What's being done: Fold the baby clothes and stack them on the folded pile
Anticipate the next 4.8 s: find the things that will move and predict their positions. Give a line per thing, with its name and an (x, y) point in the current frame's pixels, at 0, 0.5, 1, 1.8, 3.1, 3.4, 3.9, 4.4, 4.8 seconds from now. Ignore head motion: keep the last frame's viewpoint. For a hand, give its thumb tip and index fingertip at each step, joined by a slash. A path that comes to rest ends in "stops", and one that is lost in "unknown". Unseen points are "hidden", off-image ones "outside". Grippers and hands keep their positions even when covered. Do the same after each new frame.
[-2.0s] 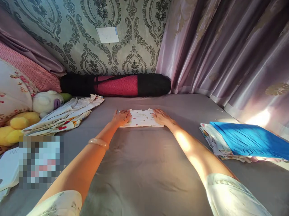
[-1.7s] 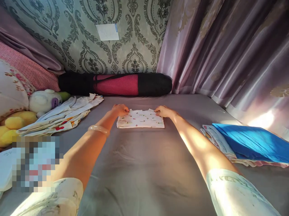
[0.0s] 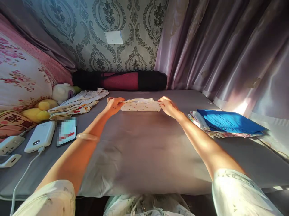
white patterned baby garment: (141, 105) (141, 118) stops
left hand: (124, 103)/(126, 102) (120, 126)/(127, 125) (140, 121)/(140, 114) (137, 118)/(140, 111) (137, 117)/(136, 112) (135, 116)/(134, 112) (133, 116)/(132, 112) (128, 116)/(128, 112) (128, 116)/(128, 112)
right hand: (162, 104)/(157, 103) (166, 124)/(156, 124) (142, 117)/(140, 112) (141, 114)/(140, 110) (143, 116)/(143, 111) (144, 117)/(143, 112) (147, 116)/(148, 112) (153, 116)/(154, 111) (153, 115)/(153, 110)

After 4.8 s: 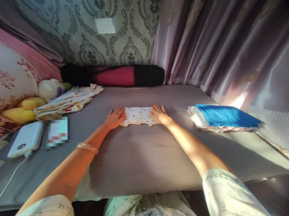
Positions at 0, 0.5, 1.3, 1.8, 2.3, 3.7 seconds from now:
left hand: (125, 114)/(125, 109) (124, 115)/(126, 110) (120, 112)/(123, 108) (116, 111)/(119, 106) (115, 110)/(119, 106) (124, 116)/(124, 109)
right hand: (151, 112)/(151, 107) (146, 113)/(147, 108) (135, 112)/(136, 106) (130, 113)/(132, 108) (125, 114)/(128, 108) (130, 114)/(130, 108)

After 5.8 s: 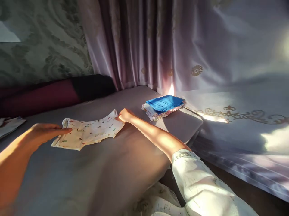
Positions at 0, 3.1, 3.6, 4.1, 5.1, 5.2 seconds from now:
white patterned baby garment: (89, 131) (167, 97) (165, 95) (121, 112) stops
right hand: (116, 119)/(119, 120) (156, 100)/(155, 99) (152, 102)/(150, 100) (127, 111)/(125, 111) (98, 131)/(97, 126) (98, 130)/(97, 126)

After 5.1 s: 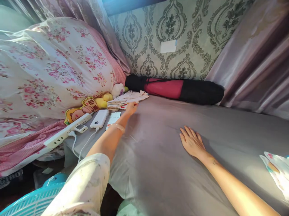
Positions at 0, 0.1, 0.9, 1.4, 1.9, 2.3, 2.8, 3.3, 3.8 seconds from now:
plain white long-sleeved baby shirt: (127, 98) (127, 98) (126, 96) (143, 91) (171, 108) (177, 113) (180, 113) (201, 117) (209, 133)
left hand: (137, 106)/(139, 106) (129, 102)/(131, 102) (119, 93)/(117, 95) (141, 82)/(142, 82) (175, 98)/(170, 98) (183, 106)/(178, 102) (185, 125)/(182, 121) (189, 120)/(186, 117) (175, 100)/(175, 94)
right hand: (182, 135)/(181, 129) (182, 135)/(181, 129) (182, 135)/(181, 129) (182, 135)/(180, 129) (183, 120)/(183, 116) (182, 113)/(180, 117) (189, 107)/(188, 114) unknown

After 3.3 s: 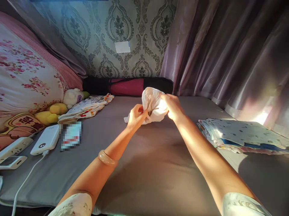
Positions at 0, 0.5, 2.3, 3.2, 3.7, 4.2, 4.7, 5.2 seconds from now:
plain white long-sleeved baby shirt: (153, 106) (153, 115) (149, 97) (146, 95) (143, 94) (145, 136) (146, 136) (145, 127)
left hand: (148, 111)/(145, 109) (127, 95)/(128, 90) (126, 73)/(124, 74) (125, 72)/(126, 74) (98, 61)/(101, 60) (131, 107)/(131, 107) (130, 112)/(132, 113) (132, 106)/(133, 107)

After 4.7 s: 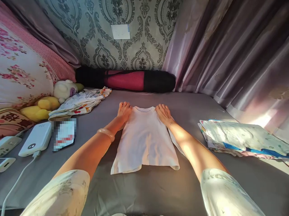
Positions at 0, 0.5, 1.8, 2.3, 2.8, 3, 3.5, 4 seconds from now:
plain white long-sleeved baby shirt: (145, 137) (145, 129) (146, 125) (145, 124) stops
left hand: (129, 109)/(131, 110) (131, 102)/(132, 104) (152, 110)/(154, 107) (162, 109)/(164, 107) (166, 112)/(164, 108) stops
right hand: (157, 109)/(155, 109) (156, 104)/(155, 105) (182, 126)/(186, 130) (185, 124)/(185, 125) (197, 114)/(194, 114) (192, 116)/(190, 116) (163, 108)/(163, 106) (180, 115)/(182, 112)

